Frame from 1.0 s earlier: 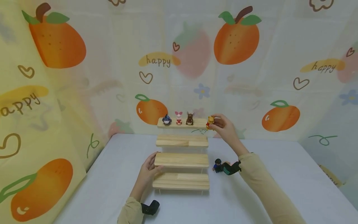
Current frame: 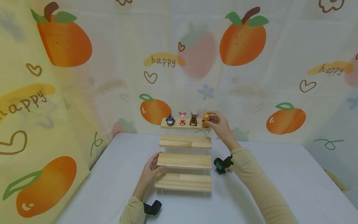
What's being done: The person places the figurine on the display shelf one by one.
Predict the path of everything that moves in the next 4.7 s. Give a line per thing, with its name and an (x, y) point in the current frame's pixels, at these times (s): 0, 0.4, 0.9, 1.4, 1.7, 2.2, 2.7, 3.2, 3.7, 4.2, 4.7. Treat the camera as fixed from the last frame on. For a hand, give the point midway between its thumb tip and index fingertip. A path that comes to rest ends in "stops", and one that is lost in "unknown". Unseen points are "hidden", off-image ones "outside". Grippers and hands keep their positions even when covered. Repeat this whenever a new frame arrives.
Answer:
right hand: (202, 117) (202, 117) (202, 117) (205, 118) (209, 118) (217, 126) (218, 141) (219, 151) (218, 158) (217, 160) (217, 163)

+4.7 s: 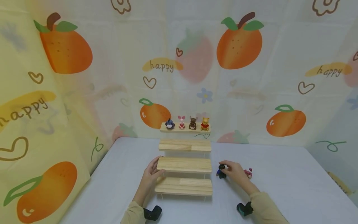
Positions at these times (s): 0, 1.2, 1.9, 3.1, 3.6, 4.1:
blue and black toy person: (222, 171) (221, 167) (220, 158) (206, 147) (198, 144) (191, 143)
right hand: (217, 166) (217, 160) (217, 152) (203, 141) (194, 138) (187, 137)

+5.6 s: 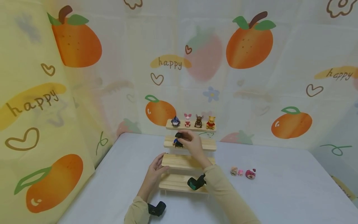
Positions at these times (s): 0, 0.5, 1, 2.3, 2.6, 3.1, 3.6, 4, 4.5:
right hand: (175, 135) (171, 133) (171, 132) (171, 135) (176, 136) (181, 141) (191, 146) (201, 149) (215, 151)

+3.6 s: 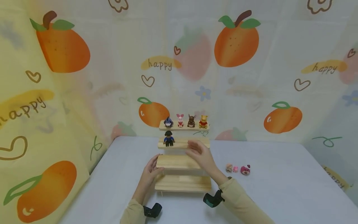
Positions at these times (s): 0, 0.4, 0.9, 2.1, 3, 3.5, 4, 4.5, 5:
right hand: (184, 146) (194, 148) (208, 150) (222, 159) (223, 162) (224, 164) (223, 166) (222, 164) (221, 161)

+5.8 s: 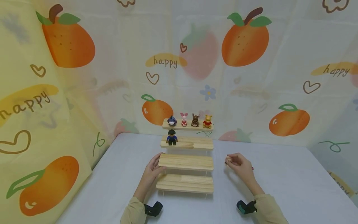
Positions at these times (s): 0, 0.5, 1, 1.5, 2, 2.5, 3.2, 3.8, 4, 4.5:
small beige animal figurine: (228, 161) (226, 154) (224, 145) (212, 140) (199, 139) (192, 141) (186, 138) stops
right hand: (223, 158) (222, 151) (222, 143) (208, 138) (195, 138) (189, 138) (183, 137) (179, 137) stops

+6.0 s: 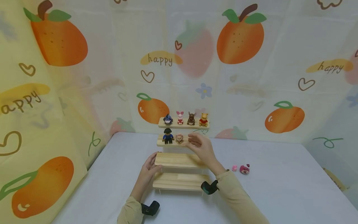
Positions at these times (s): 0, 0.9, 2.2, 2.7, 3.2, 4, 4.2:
right hand: (184, 140) (197, 147) (217, 162) (224, 165) (228, 166) stops

